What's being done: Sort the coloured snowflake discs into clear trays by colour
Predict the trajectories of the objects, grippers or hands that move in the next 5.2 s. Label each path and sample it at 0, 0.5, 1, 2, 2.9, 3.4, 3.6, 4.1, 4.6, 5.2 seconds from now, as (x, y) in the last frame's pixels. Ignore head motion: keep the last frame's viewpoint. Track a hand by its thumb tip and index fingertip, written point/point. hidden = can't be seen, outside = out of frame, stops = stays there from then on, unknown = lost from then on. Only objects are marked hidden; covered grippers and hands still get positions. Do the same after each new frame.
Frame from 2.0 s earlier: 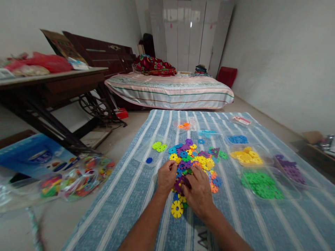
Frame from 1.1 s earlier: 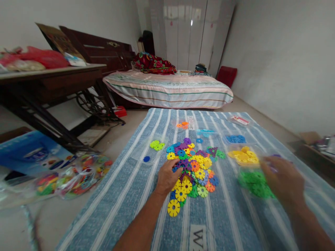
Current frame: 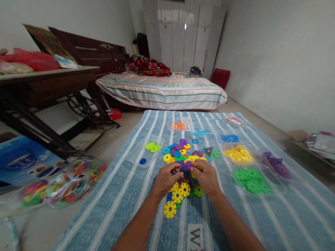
purple snowflake disc: (186, 167) (258, 153) hidden hidden hidden hidden hidden hidden hidden hidden
orange snowflake disc: (191, 166) (191, 166) (191, 166) (194, 172) (182, 130) hidden hidden hidden hidden hidden
purple snowflake disc: hidden hidden hidden hidden (187, 174) (187, 174) (187, 174) (187, 174) (193, 180) (232, 166)
left hand: (181, 174)/(182, 167) (179, 171)/(181, 166) (183, 172)/(182, 170) (172, 167)/(172, 167) (169, 168)/(170, 169) (169, 167)/(171, 168) (169, 167)/(171, 167) (172, 167)/(173, 169) stops
right hand: (193, 167)/(192, 168) (264, 154)/(265, 155) (229, 169)/(228, 165) (195, 173)/(195, 171) (184, 128)/(184, 129) (185, 152)/(185, 153) (185, 166)/(185, 166) (195, 178)/(192, 174) (198, 181)/(194, 176) (237, 166)/(237, 168)

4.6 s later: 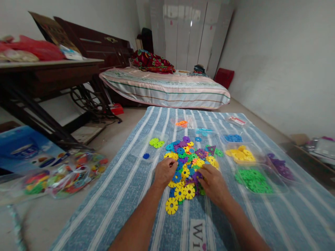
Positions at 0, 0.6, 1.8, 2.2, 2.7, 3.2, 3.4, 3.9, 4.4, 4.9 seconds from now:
purple snowflake disc: (198, 176) (238, 163) hidden hidden hidden hidden hidden hidden hidden hidden
purple snowflake disc: hidden (193, 186) (196, 191) (256, 161) hidden hidden hidden hidden hidden hidden
yellow snowflake disc: hidden hidden hidden (199, 177) (199, 177) (199, 177) (200, 178) (235, 153) hidden hidden
right hand: (201, 177)/(196, 173) (241, 164)/(241, 166) (201, 189)/(200, 189) (264, 162)/(266, 164) (255, 168)/(254, 167) (199, 182)/(197, 176) (202, 181)/(198, 178) (233, 155)/(233, 152) (211, 183)/(208, 176) (220, 174)/(215, 171)

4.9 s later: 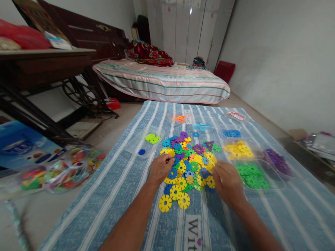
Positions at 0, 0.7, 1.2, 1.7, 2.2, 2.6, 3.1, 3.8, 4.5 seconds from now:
blue snowflake disc: (204, 173) (203, 172) (208, 166) (228, 133) hidden hidden hidden hidden hidden
green snowflake disc: hidden hidden hidden hidden hidden (195, 186) (196, 185) (252, 169) hidden
right hand: (216, 170)/(212, 168) (203, 175)/(203, 172) (211, 167)/(208, 169) (228, 132)/(229, 134) (202, 175)/(202, 169) (198, 183)/(199, 174) (198, 186)/(197, 185) (249, 164)/(248, 164) (197, 170)/(196, 167)

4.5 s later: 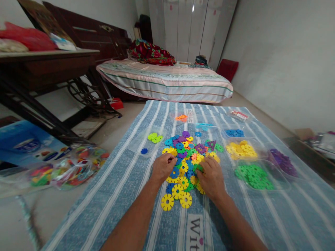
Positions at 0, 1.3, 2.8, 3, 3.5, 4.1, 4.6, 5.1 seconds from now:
yellow snowflake disc: hidden hidden (211, 156) (211, 156) (214, 157) (243, 143) hidden hidden
right hand: (199, 169)/(198, 167) (209, 164)/(210, 166) (216, 159)/(214, 158) (215, 159)/(214, 159) (216, 158)/(218, 162) (239, 144)/(241, 145) (218, 169)/(215, 169) (219, 169)/(218, 169)

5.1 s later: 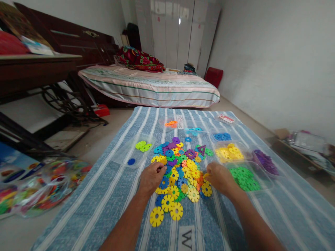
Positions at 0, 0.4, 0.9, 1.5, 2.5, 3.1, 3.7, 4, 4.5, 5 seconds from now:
yellow snowflake disc: (207, 176) (218, 155) hidden hidden hidden hidden hidden hidden hidden hidden
blue snowflake disc: hidden hidden hidden hidden hidden (183, 182) (184, 171) (214, 135) hidden hidden
purple triangular piece: (201, 150) (201, 150) (201, 150) (201, 150) (201, 150) (201, 150) (201, 150) (201, 150) (200, 148) (206, 145)
right hand: (210, 175)/(209, 175) (220, 155)/(221, 157) (198, 175)/(200, 176) (197, 174)/(196, 179) (197, 173)/(197, 178) (182, 185)/(185, 184) (187, 175)/(185, 181) (215, 135)/(215, 139) (202, 150)/(202, 151) (209, 149)/(207, 150)

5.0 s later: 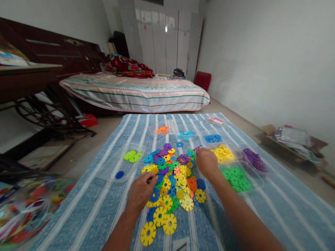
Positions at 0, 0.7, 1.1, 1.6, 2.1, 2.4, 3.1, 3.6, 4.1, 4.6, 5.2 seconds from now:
clear tray of orange discs: (163, 130) (163, 130) (163, 130) (163, 130) (163, 130) (163, 130) (163, 130) (163, 130) (163, 130) (158, 133) (155, 141)
purple snowflake disc: (183, 160) (183, 160) (181, 160) (182, 159) (225, 151) (249, 155) hidden hidden hidden hidden hidden
orange snowflake disc: (192, 183) (192, 183) (192, 183) (192, 183) (192, 183) (192, 183) (191, 184) (192, 186) (164, 127) hidden hidden
left hand: (157, 177)/(156, 180) (156, 177)/(156, 181) (156, 179)/(156, 182) (156, 178)/(156, 182) (156, 178)/(156, 182) (156, 177)/(156, 181) (156, 178)/(156, 181) (155, 180)/(156, 183) (154, 181)/(155, 186) stops
right hand: (200, 154)/(199, 154) (215, 160)/(215, 159) (183, 164)/(183, 161) (182, 162)/(184, 159) (223, 154)/(225, 148) (247, 156)/(250, 153) (194, 187)/(194, 188) (195, 181)/(196, 189) (166, 127)/(169, 130) (155, 142)/(157, 138) (148, 147)/(150, 147)

